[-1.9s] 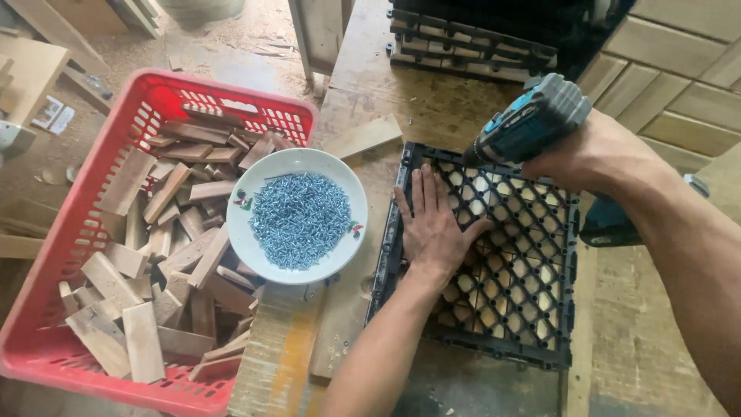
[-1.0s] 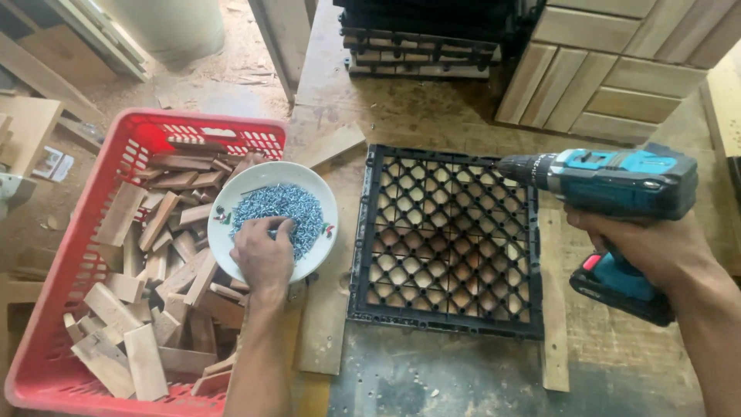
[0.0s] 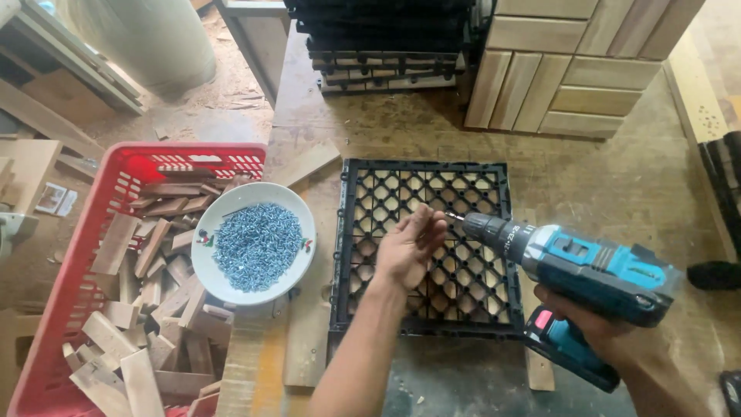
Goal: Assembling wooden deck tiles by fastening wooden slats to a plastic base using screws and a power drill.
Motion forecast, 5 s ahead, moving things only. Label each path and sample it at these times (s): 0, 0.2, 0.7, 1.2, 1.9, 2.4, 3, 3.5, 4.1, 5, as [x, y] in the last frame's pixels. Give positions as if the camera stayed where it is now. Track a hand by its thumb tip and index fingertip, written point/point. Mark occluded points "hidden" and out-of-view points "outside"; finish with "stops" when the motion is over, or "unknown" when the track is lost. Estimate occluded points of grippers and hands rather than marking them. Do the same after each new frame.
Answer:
blue and black cordless drill: [585, 266] [585, 264] [596, 268] [526, 147] [484, 113] [489, 143] [621, 297] [624, 293] [592, 169] [545, 155]
small metal screw: [441, 213] [445, 210] [460, 222] [432, 165] hidden hidden hidden hidden hidden hidden
small metal screw: hidden hidden hidden hidden hidden hidden hidden [487, 227] [493, 178] hidden
left hand: [423, 209]/[431, 211] [436, 204]/[443, 212] [453, 216]/[459, 223] [477, 225]/[411, 183] [473, 223]/[416, 182] [270, 248]/[264, 249] [442, 224]/[448, 216] [480, 220]/[484, 223] [516, 238]/[460, 181] [425, 202]/[410, 182]
right hand: [544, 291]/[565, 263] [540, 291]/[580, 245] [569, 295]/[569, 235] [510, 189]/[528, 197] [492, 161]/[507, 153] [486, 182]/[494, 154] [569, 316]/[589, 279] [583, 303]/[609, 283] [567, 213]/[595, 225] [564, 171]/[556, 165]

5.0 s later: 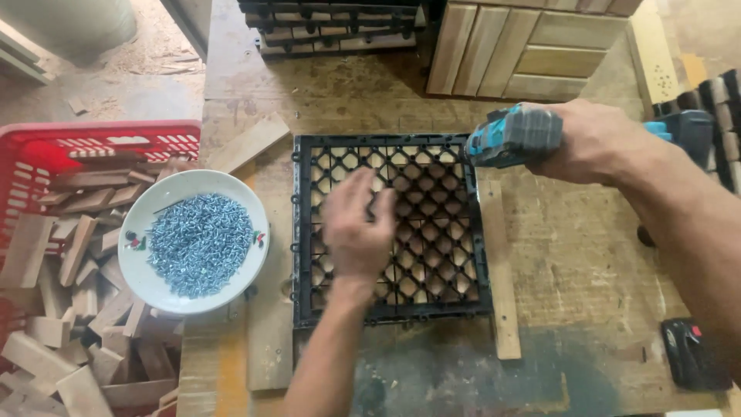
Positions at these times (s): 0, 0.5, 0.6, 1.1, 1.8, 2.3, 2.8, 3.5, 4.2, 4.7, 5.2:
blue and black cordless drill: [515, 137] [638, 219] [638, 246] [584, 295] [592, 210] [554, 170] [538, 146] [627, 276] [648, 303] [639, 311] [580, 203]
small metal screw: hidden hidden hidden [428, 223] [468, 188] hidden hidden hidden hidden hidden hidden
left hand: [389, 192]/[372, 170] [207, 236]/[205, 238] [201, 232]/[199, 235] [422, 220]/[429, 224] [419, 230]/[440, 219] [430, 238]/[446, 225] [447, 240]/[450, 226] [465, 215]/[472, 221] [472, 211]/[485, 214] [470, 221]/[486, 225] [491, 265]/[427, 204]
right hand: [535, 154]/[526, 147] [580, 249]/[605, 256] [579, 269]/[609, 223] [537, 319]/[555, 284] [563, 245]/[574, 215] [541, 214]/[545, 196] [529, 193]/[529, 176] [573, 302]/[598, 259] [584, 332]/[578, 261] [593, 336]/[604, 260] [562, 248]/[577, 243]

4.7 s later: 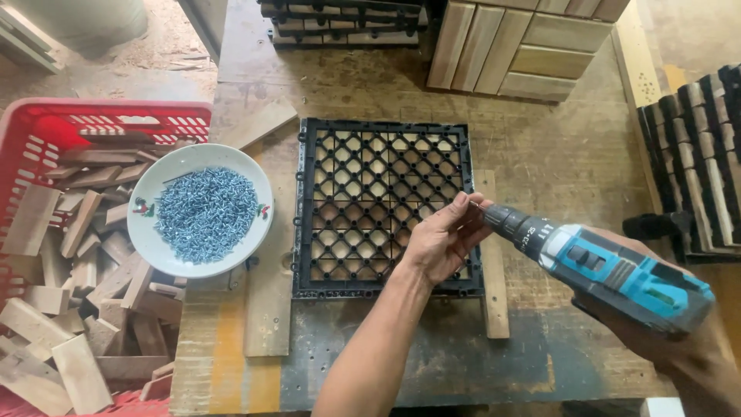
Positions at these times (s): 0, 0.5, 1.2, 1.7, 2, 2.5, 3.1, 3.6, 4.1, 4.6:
blue and black cordless drill: [617, 276] [566, 178] [536, 150] [548, 169] [627, 230] [601, 285] [593, 242] [555, 196] [536, 182] [619, 267]
small metal screw: [472, 202] [465, 186] hidden hidden hidden hidden hidden hidden hidden hidden
small metal screw: hidden hidden hidden hidden hidden [459, 215] [475, 215] [461, 211] hidden hidden
left hand: [464, 196]/[480, 201] [484, 246]/[425, 185] [485, 246]/[426, 184] [246, 221]/[241, 220] [258, 208]/[255, 205] [453, 210]/[458, 216] [461, 231]/[443, 208] [479, 273]/[426, 203] [245, 228]/[217, 213] [243, 222]/[235, 223]
right hand: [575, 300]/[587, 231] [549, 221]/[563, 216] [539, 193]/[526, 169] [542, 215]/[550, 179] [574, 258]/[594, 248] [556, 304]/[582, 255] [566, 276]/[600, 224] [544, 236]/[541, 205] [544, 218]/[546, 202] [581, 297]/[604, 246]

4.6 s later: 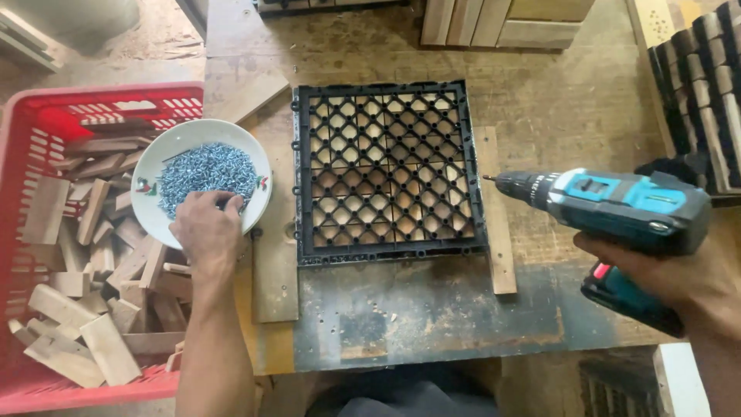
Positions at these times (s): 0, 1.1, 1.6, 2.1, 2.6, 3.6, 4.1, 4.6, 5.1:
blue and black cordless drill: [619, 208] [608, 282] [611, 280] [586, 218] [549, 191] [616, 272] [585, 274] [565, 296] [564, 301]
small metal screw: hidden [451, 214] [460, 213] [469, 220] hidden hidden hidden hidden hidden
small metal screw: hidden hidden hidden hidden hidden hidden hidden [387, 243] [406, 250]
left hand: [241, 197]/[235, 199] [440, 206]/[449, 207] [449, 202]/[469, 224] [479, 250]/[424, 179] [477, 249]/[424, 185] [240, 194]/[234, 196] [216, 195]/[214, 203] [389, 250]/[382, 249] [396, 251]/[406, 246]
right hand: [581, 242]/[604, 189] [555, 300]/[563, 268] [578, 307]/[584, 247] [568, 257]/[589, 200] [561, 229]/[538, 190] [569, 294]/[602, 262] [541, 302]/[606, 250] [524, 327]/[543, 272] [523, 328]/[546, 279]

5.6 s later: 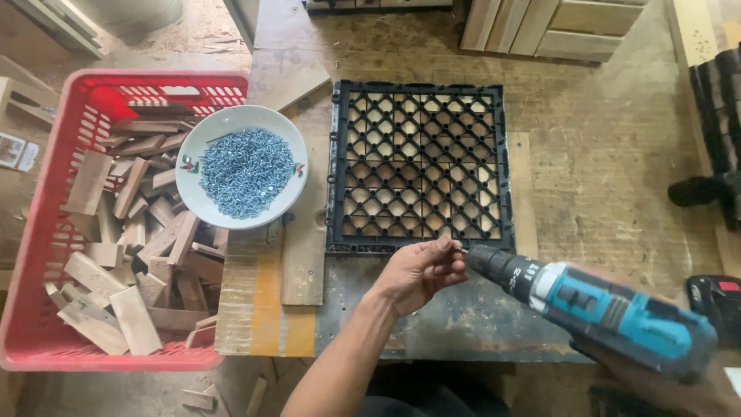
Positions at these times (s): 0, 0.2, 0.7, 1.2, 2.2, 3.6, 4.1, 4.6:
blue and black cordless drill: [616, 317] [628, 269] [562, 228] [528, 222] [576, 311] [565, 235] [570, 243] [545, 225]
small metal screw: [459, 248] [476, 230] hidden hidden hidden hidden hidden hidden
small metal screw: hidden hidden hidden hidden [425, 243] [433, 233] [444, 237] [442, 237]
left hand: [449, 240]/[459, 248] [450, 238]/[442, 227] [459, 255]/[438, 225] [278, 184]/[248, 173] [414, 234]/[423, 236] [446, 246]/[417, 219] [447, 236]/[439, 229] [448, 235]/[440, 228]
right hand: [580, 342]/[587, 282] [587, 296]/[622, 244] [556, 265]/[547, 228] [542, 246]/[516, 199] [523, 331]/[555, 282] [532, 274]/[530, 235] [540, 282]/[546, 240] [526, 267]/[528, 220]

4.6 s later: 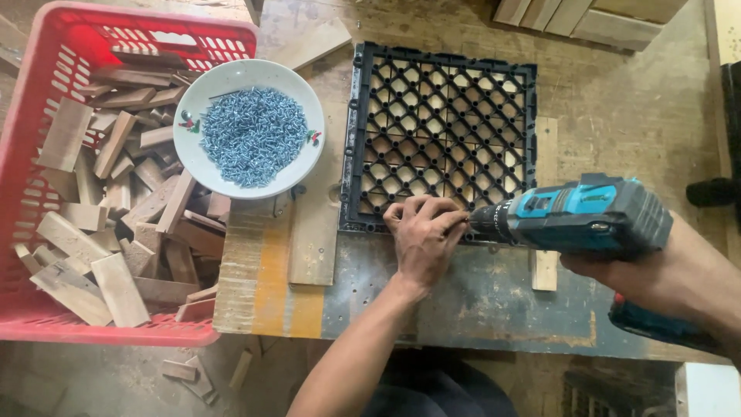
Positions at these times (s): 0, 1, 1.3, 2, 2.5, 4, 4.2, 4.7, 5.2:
blue and black cordless drill: [585, 218] [625, 245] [609, 248] [614, 250] [591, 259] [539, 213] [560, 226] [607, 256] [576, 278]
left hand: [470, 221]/[462, 213] [460, 225]/[456, 213] [463, 228]/[458, 220] [464, 229]/[458, 218] [468, 224]/[461, 219] [264, 156]/[261, 160] [243, 146]/[239, 145] [254, 139]/[251, 137] [402, 198]/[411, 209]
right hand: [562, 261]/[563, 211] [587, 283]/[602, 242] [570, 285]/[589, 234] [574, 287]/[592, 231] [579, 301]/[591, 293] [557, 235]/[517, 188] [560, 253]/[546, 196] [558, 278]/[578, 242] [528, 301]/[549, 261]

